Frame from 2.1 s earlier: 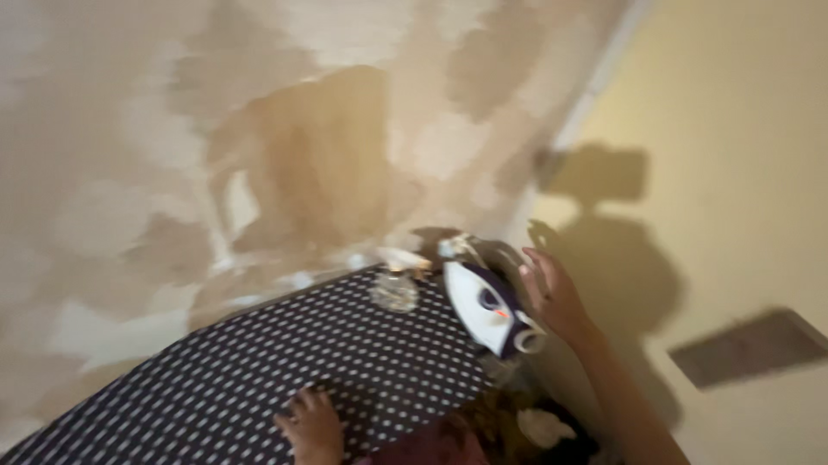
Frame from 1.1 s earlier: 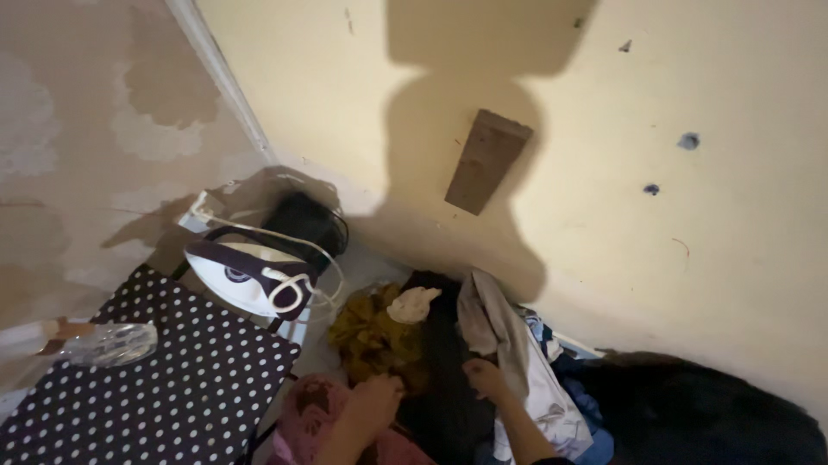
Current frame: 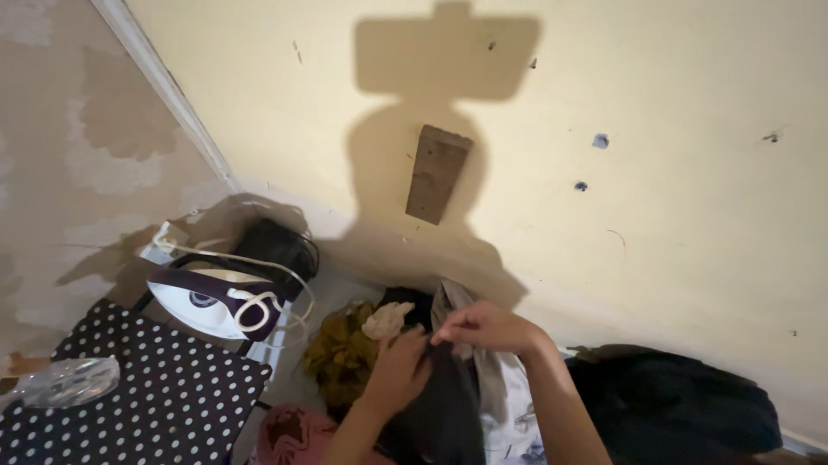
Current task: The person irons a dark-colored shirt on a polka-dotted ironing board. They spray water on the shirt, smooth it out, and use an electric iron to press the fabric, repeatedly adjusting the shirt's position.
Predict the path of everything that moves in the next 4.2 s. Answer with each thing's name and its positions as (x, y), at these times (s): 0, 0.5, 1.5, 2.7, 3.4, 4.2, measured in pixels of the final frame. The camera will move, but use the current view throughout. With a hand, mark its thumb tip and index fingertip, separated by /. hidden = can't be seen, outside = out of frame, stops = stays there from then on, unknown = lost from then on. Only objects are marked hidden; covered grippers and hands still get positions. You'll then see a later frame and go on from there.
dark gray shirt: (437, 400) (431, 357) (326, 212) outside outside outside
iron's white power plug: (162, 240) (162, 240) (162, 240) (162, 240) (162, 240) (201, 248)
left hand: (428, 364)/(427, 339) (416, 269)/(400, 247) (346, 281)/(280, 230) outside (154, 444)/(100, 443) (148, 428)/(153, 436)
right hand: (446, 333)/(439, 341) (432, 336)/(455, 302) (419, 117)/(402, 103) outside (100, 262)/(113, 256) (196, 254)/(192, 244)

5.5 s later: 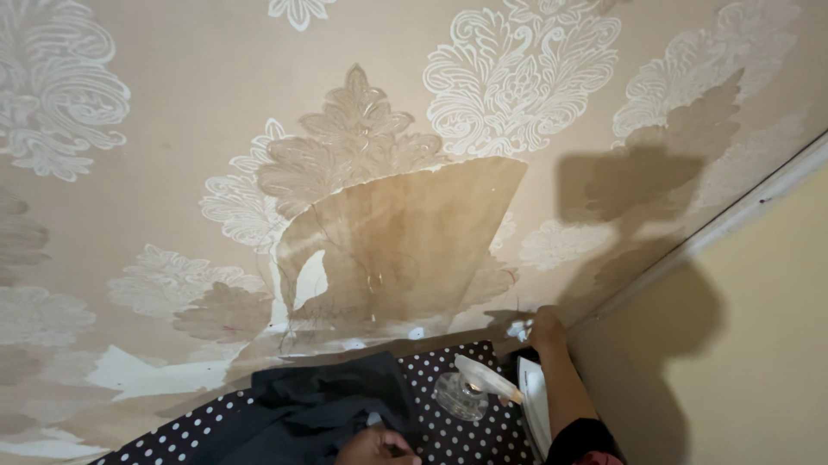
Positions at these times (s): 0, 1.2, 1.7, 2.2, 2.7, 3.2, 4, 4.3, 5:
dark gray shirt: (310, 413) (306, 418) (306, 424) (294, 430) (296, 432) (298, 432) (296, 437) (294, 440) (282, 439)
left hand: (414, 461)/(408, 460) (411, 453)/(409, 440) (414, 448)/(417, 442) (410, 443)/(411, 435) (412, 443)/(412, 434) (414, 444)/(413, 435) (410, 448)/(413, 437) (411, 450)/(411, 437) (404, 442)/(404, 426)
right hand: (531, 324)/(535, 313) (540, 318)/(542, 312) (541, 315)/(541, 305) (531, 319)/(540, 308) (531, 320)/(538, 313) (533, 318)/(539, 310) (528, 318)/(533, 310) (529, 319)/(535, 310) (540, 348)/(542, 336)

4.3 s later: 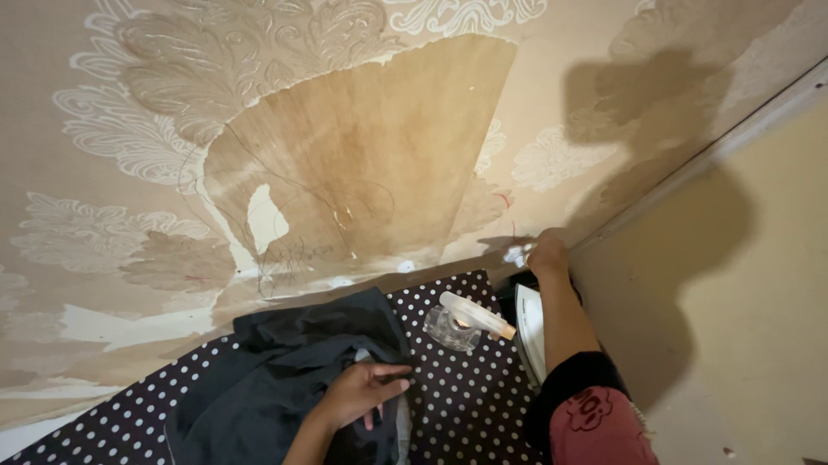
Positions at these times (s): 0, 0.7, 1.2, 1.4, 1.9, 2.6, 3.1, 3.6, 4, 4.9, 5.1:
dark gray shirt: (290, 382) (277, 382) (275, 380) (277, 381) (284, 395) (283, 416) (296, 415) (273, 437) outside (186, 437) (177, 458)
left hand: (405, 384)/(408, 373) (399, 377)/(401, 363) (396, 368)/(399, 357) (394, 362)/(397, 354) (406, 386)/(401, 367) (393, 448)/(390, 383) (297, 412)/(264, 374) (122, 435)/(137, 426) outside outside outside
right hand: (532, 251)/(539, 242) (541, 279)/(544, 267) (547, 333)/(565, 297) (558, 334)/(580, 297) (577, 341)/(584, 298) (582, 348)/(594, 321) (372, 365)/(376, 308) (333, 379)/(325, 325) (262, 389)/(258, 337) (335, 344)/(341, 325) (377, 313)/(374, 300)

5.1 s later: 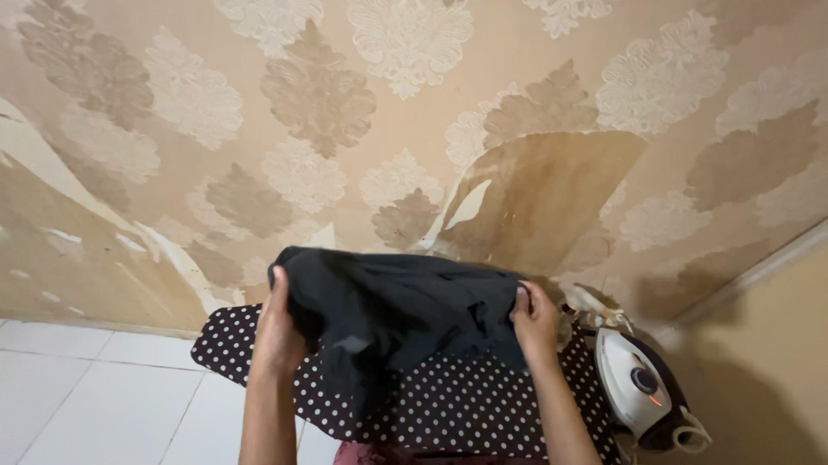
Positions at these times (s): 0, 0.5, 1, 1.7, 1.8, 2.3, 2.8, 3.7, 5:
dark gray shirt: (395, 316) (429, 347) (426, 350) (420, 350) (423, 350) (408, 324) (401, 258) (410, 355) (442, 386)
left hand: (275, 266)/(311, 259) (378, 355)/(374, 340) (370, 362)/(368, 347) (368, 365)/(364, 358) (361, 365)/(358, 358) (275, 317)/(287, 310) (271, 256)/(293, 231) (337, 330)/(311, 311) (396, 347)/(382, 356)
right hand: (516, 291)/(512, 286) (576, 302)/(605, 276) (597, 310)/(599, 297) (485, 344)/(507, 321) (475, 363)/(489, 341) (573, 281)/(576, 283) (585, 267)/(557, 257) (446, 372)/(465, 357) (485, 344)/(497, 327)

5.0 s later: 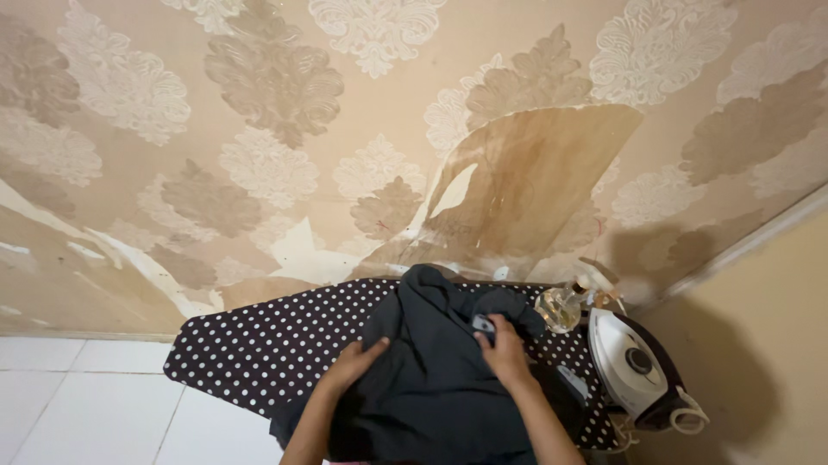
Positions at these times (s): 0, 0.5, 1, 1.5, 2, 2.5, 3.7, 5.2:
dark gray shirt: (433, 375) (429, 381) (419, 382) (410, 384) (416, 379) (439, 336) (393, 260) (412, 274)
left hand: (384, 338)/(370, 346) (302, 367)/(324, 351) (369, 321)/(344, 314) (471, 351)/(470, 307) (497, 306)/(495, 272) (399, 264)/(397, 275) (247, 231)/(300, 210) (295, 243)/(349, 219)
right hand: (476, 329)/(488, 311) (593, 372)/(599, 359) (504, 328)/(533, 305) (473, 334)/(480, 319) (520, 380)/(524, 353) (463, 228)/(457, 185) (478, 298)/(493, 283) (444, 358)/(469, 319)

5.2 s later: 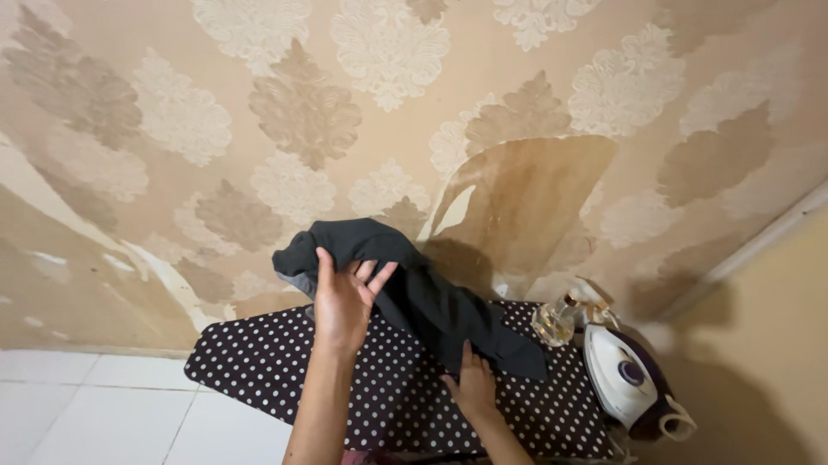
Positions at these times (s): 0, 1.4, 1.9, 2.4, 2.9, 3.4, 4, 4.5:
dark gray shirt: (417, 291) (437, 320) (419, 316) (428, 262) (408, 227) (405, 351) (394, 355) (393, 369)
left hand: (318, 249)/(363, 233) (372, 288)/(382, 285) (337, 289)/(348, 283) (264, 231)/(291, 224) (282, 183)/(282, 178) (296, 346)/(286, 361) (218, 384)/(225, 400) (228, 396)/(234, 408)
right hand: (445, 379)/(470, 341) (457, 355)/(459, 351) (515, 316)/(517, 301) (587, 231)/(559, 222) (608, 229)/(580, 227) (555, 386)/(536, 377) (573, 351)/(569, 354) (534, 392)/(547, 412)

